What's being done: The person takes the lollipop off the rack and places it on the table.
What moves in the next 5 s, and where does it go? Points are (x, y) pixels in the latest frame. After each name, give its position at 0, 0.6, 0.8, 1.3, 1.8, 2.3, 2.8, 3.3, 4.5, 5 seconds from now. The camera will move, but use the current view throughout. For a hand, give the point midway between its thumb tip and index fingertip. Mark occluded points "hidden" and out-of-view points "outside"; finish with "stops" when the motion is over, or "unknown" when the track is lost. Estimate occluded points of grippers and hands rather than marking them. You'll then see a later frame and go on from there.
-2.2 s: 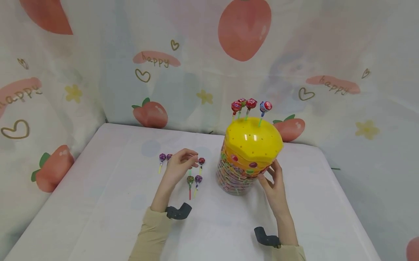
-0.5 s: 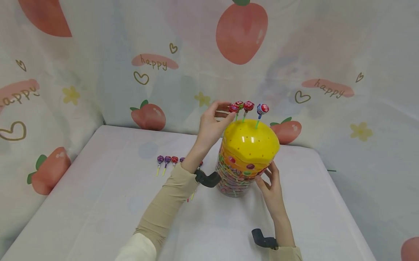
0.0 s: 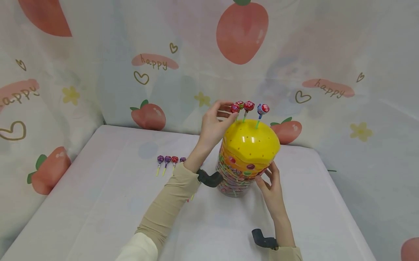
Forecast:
pink lollipop with yellow stick: (235, 110) (233, 108) (230, 111) (216, 121) (207, 141) (200, 156) (192, 162) (186, 174) (181, 182) (182, 183)
left hand: (243, 109) (240, 108) (237, 110) (224, 121) (215, 140) (208, 155) (200, 162) (194, 172) (189, 180) (186, 177)

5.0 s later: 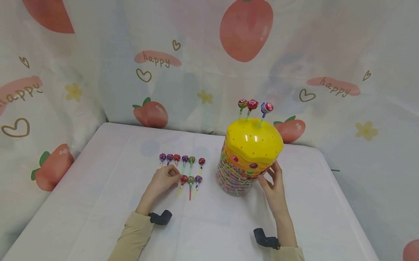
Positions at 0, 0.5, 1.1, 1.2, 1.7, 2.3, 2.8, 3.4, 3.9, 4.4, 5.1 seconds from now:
red lollipop with green stick: (252, 107) (252, 107) (252, 107) (252, 107) (252, 107) (252, 107) (252, 107) (252, 105) (253, 105) (251, 102) (242, 110)
left hand: (188, 175) (191, 167) (203, 157) (207, 154) (222, 141) (237, 125) (248, 110) (257, 106) (260, 106) (258, 102) (250, 109)

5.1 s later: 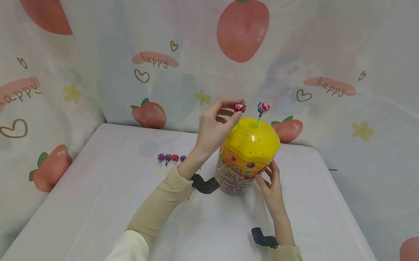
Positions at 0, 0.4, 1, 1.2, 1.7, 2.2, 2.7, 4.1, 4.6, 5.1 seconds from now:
red lollipop with green stick: (240, 109) (230, 121) (210, 145) (204, 150) (186, 163) (176, 171) (171, 175) (173, 180) stops
left hand: (247, 109) (237, 120) (218, 143) (212, 148) (196, 161) (184, 167) (180, 173) (183, 167) (201, 152) (226, 134)

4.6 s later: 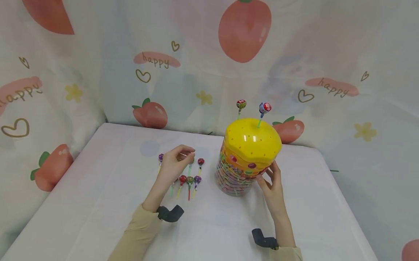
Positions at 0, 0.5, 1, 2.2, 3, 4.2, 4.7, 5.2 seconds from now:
blue and red lollipop: (264, 109) (264, 109) (264, 109) (264, 105) (243, 122) (180, 154) (162, 164) (165, 174)
left hand: (202, 153) (227, 134) (254, 116) (272, 106) (251, 122) (188, 154) (170, 160) (173, 171)

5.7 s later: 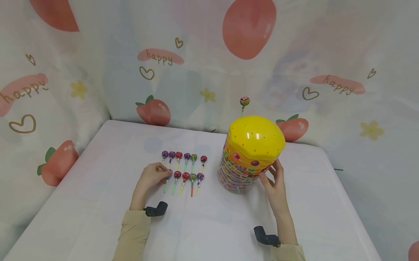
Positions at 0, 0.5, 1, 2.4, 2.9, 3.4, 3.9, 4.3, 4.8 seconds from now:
green lollipop with green stick: (245, 103) (245, 103) (245, 103) (245, 103) (245, 103) (244, 103) (244, 102) (244, 98) (233, 96)
left hand: (177, 172) (177, 172) (175, 167) (218, 136) (231, 114) (248, 103) (253, 102) (253, 98) (242, 95)

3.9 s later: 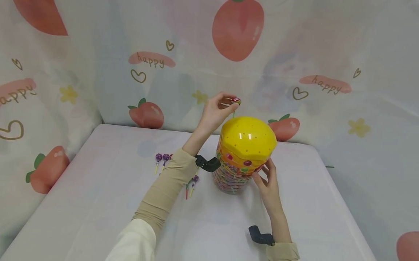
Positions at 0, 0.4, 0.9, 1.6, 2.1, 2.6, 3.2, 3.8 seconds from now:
green lollipop with green stick: (236, 103) (235, 99) (225, 97) (204, 123) (192, 145) (179, 157) (158, 165) (154, 178)
left hand: (244, 102) (244, 99) (233, 96) (213, 121) (200, 143) (186, 154) (167, 162) (162, 171)

